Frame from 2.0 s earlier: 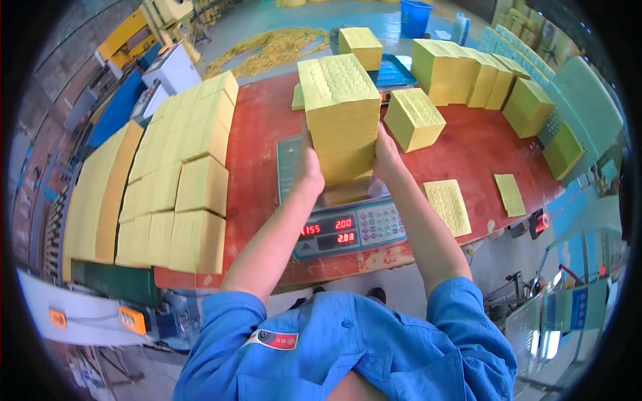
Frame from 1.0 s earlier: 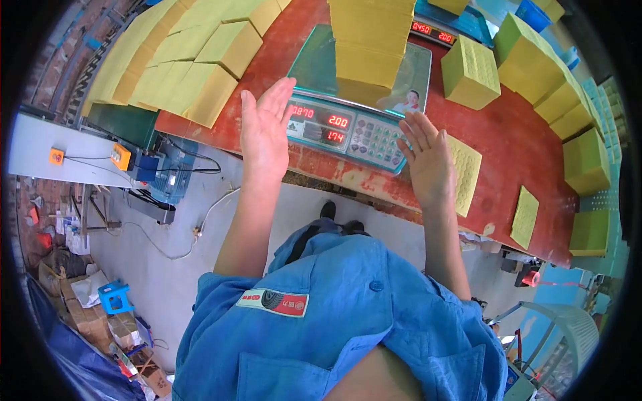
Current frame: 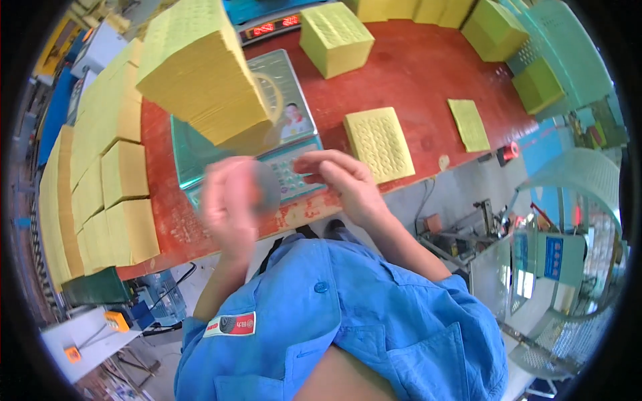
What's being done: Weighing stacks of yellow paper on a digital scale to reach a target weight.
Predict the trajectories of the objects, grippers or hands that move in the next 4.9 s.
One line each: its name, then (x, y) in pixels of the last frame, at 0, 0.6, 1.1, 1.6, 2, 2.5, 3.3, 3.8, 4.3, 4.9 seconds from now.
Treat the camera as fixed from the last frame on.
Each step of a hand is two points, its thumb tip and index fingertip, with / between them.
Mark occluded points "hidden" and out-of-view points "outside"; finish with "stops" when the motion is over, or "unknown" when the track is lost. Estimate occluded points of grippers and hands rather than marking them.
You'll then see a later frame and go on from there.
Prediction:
thin bunch of yellow sheets: hidden (382, 139) (387, 147) (340, 110) (167, 2) (189, 19) (193, 17) hidden hidden hidden
left hand: (238, 174)/(249, 162) (381, 179)/(383, 171) (381, 185)/(383, 174) (304, 165)/(306, 154) (130, 30)/(139, 42) (154, 45)/(157, 60) (156, 43)/(165, 59) (129, 175)/(143, 172) (158, 252)/(171, 245) (147, 180)/(152, 166)
right hand: (327, 164)/(306, 161) (429, 190)/(421, 187) (410, 163)/(399, 156) (388, 143)/(378, 122) outside (225, 4)/outside outside (253, 35)/(244, 38) (308, 153)/(293, 156) (321, 149)/(309, 151)

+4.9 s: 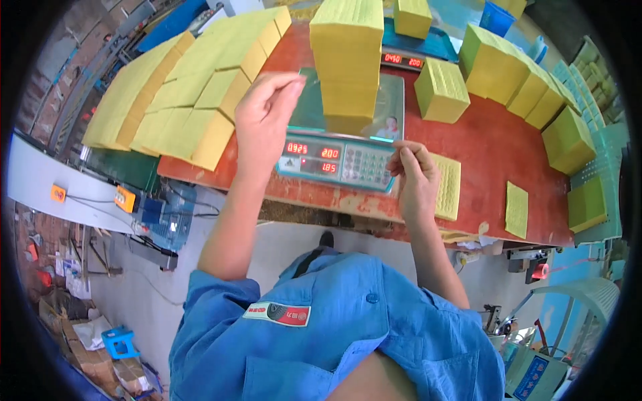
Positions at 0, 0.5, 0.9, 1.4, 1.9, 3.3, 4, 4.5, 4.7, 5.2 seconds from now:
tall stack of yellow paper: (348, 55) (348, 55) (348, 55) (348, 55) (348, 55) (352, 61) (357, 84) (439, 103) (511, 119) (548, 132)
few yellow paper sheets: hidden (354, 7) outside (457, 186) (443, 183) hidden hidden hidden hidden hidden
left hand: (288, 83)/(295, 79) (339, 26)/(337, 20) (338, 14)/(338, 12) (425, 224)/(438, 193) (423, 212)/(425, 190) (327, 65)/(337, 68) (333, 39)/(347, 55) (440, 72)/(442, 88) (522, 97)/(518, 106) (560, 116)/(552, 122)
right hand: (405, 149)/(395, 146) (387, 136)/(379, 132) (396, 126)/(383, 121) (468, 189)/(468, 175) (454, 180)/(457, 165) (390, 76)/(385, 72) (382, 152)/(378, 149) (447, 165)/(436, 159) (511, 165)/(501, 158) (548, 153)/(540, 149)

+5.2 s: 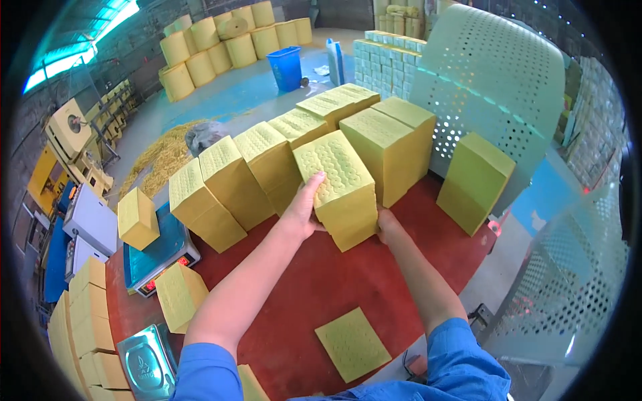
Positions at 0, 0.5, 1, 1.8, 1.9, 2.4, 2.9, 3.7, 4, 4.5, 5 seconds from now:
tall stack of yellow paper: (339, 188) (347, 179) (351, 169) (327, 197) stops
block of yellow paper: outside outside outside outside outside outside outside (118, 393) (126, 369) (130, 378) (129, 377)
left hand: (320, 172)/(329, 177) (332, 163)/(327, 164) (338, 154)/(329, 165) (163, 394)/(158, 377) outside (125, 400)/(115, 393) outside (122, 398)/(122, 386) (134, 376)/(141, 371) (145, 399)/(127, 386) (109, 387)/(101, 383)
right hand: (366, 200)/(357, 201) (362, 223)/(365, 222) (364, 208)/(367, 205) (185, 389)/(176, 384) outside (129, 399)/(122, 390) outside outside/(121, 398) (124, 373)/(117, 366) (115, 351)/(110, 338) (96, 369)/(91, 364)

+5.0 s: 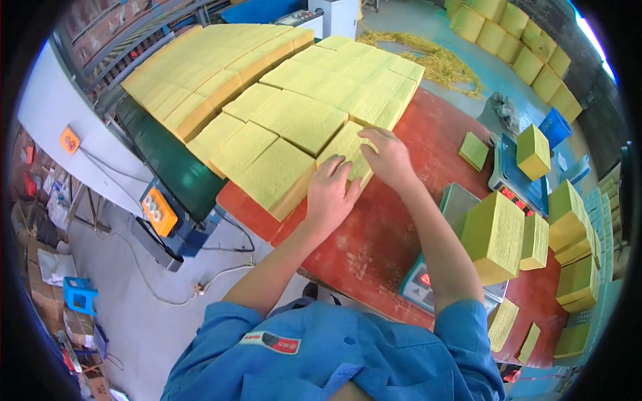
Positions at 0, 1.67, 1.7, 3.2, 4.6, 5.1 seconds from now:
block of yellow paper: (351, 155) (320, 276) (326, 279) (514, 216) (517, 227) (517, 227)
left hand: (358, 183)/(351, 165) (289, 285)/(308, 275) (294, 285)/(313, 275) (518, 195)/(492, 205) (449, 284)/(458, 257) (446, 266)/(454, 245)
right hand: (367, 147)/(364, 134) (364, 300)/(359, 289) (371, 302)/(363, 291) (529, 234)/(513, 226) (515, 321)/(507, 295) (513, 314)/(506, 291)

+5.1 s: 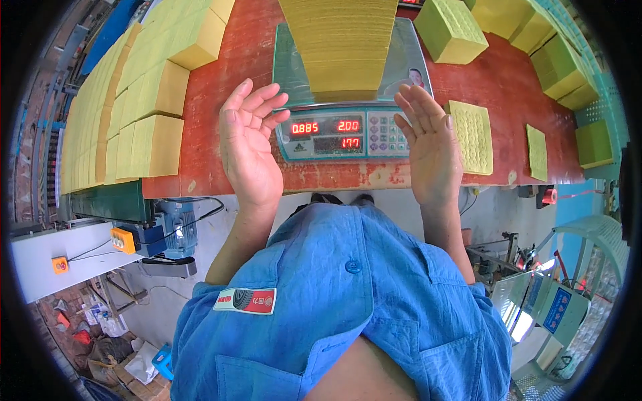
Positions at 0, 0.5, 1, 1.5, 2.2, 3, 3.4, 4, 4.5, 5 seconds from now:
few yellow paper sheets: hidden hidden (473, 136) (473, 135) (467, 163) outside outside outside hidden hidden
left hand: (227, 113)/(252, 81) (385, 121)/(399, 116) (461, 173)/(468, 160) (464, 168)/(467, 164) (450, 180)/(446, 166) outside outside outside (184, 64)/(217, 78) (184, 70)/(217, 77)
right hand: (448, 115)/(416, 88) (473, 140)/(446, 111) (503, 200)/(492, 187) (496, 190)/(487, 181) (475, 187)/(473, 178) outside outside outside (450, 32)/(438, 15) (455, 44)/(444, 27)

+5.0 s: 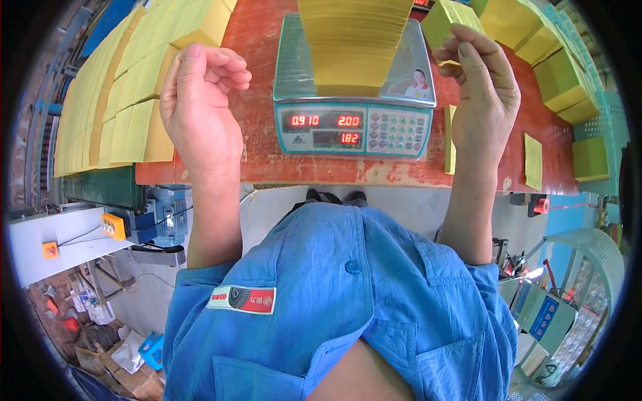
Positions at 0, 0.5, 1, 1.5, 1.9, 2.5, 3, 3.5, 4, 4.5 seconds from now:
block of yellow paper: (351, 60) (351, 60) (364, 102) (362, 111) (434, 100) (528, 103) (547, 94) (541, 89) (540, 84) (555, 76)
block of yellow paper: (354, 15) (354, 15) (370, 6) (369, 17) (478, 32) (550, 73) (565, 70) (558, 64) (556, 60) (569, 68)
left hand: (190, 50)/(224, 59) outside outside outside/(345, 11) (456, 7)/(455, 21) (553, 67)/(540, 68) (559, 66)/(541, 58) (557, 61)/(541, 56) (556, 54)/(535, 50) (553, 77)/(537, 64)
right hand: (465, 47)/(455, 29) (425, 26)/(415, 16) (424, 64)/(409, 44) (406, 119)/(396, 110) (475, 122)/(463, 109) (539, 111)/(531, 105) (536, 112)/(536, 111) (531, 95)/(530, 97) (530, 92)/(526, 92) (540, 84)/(536, 82)

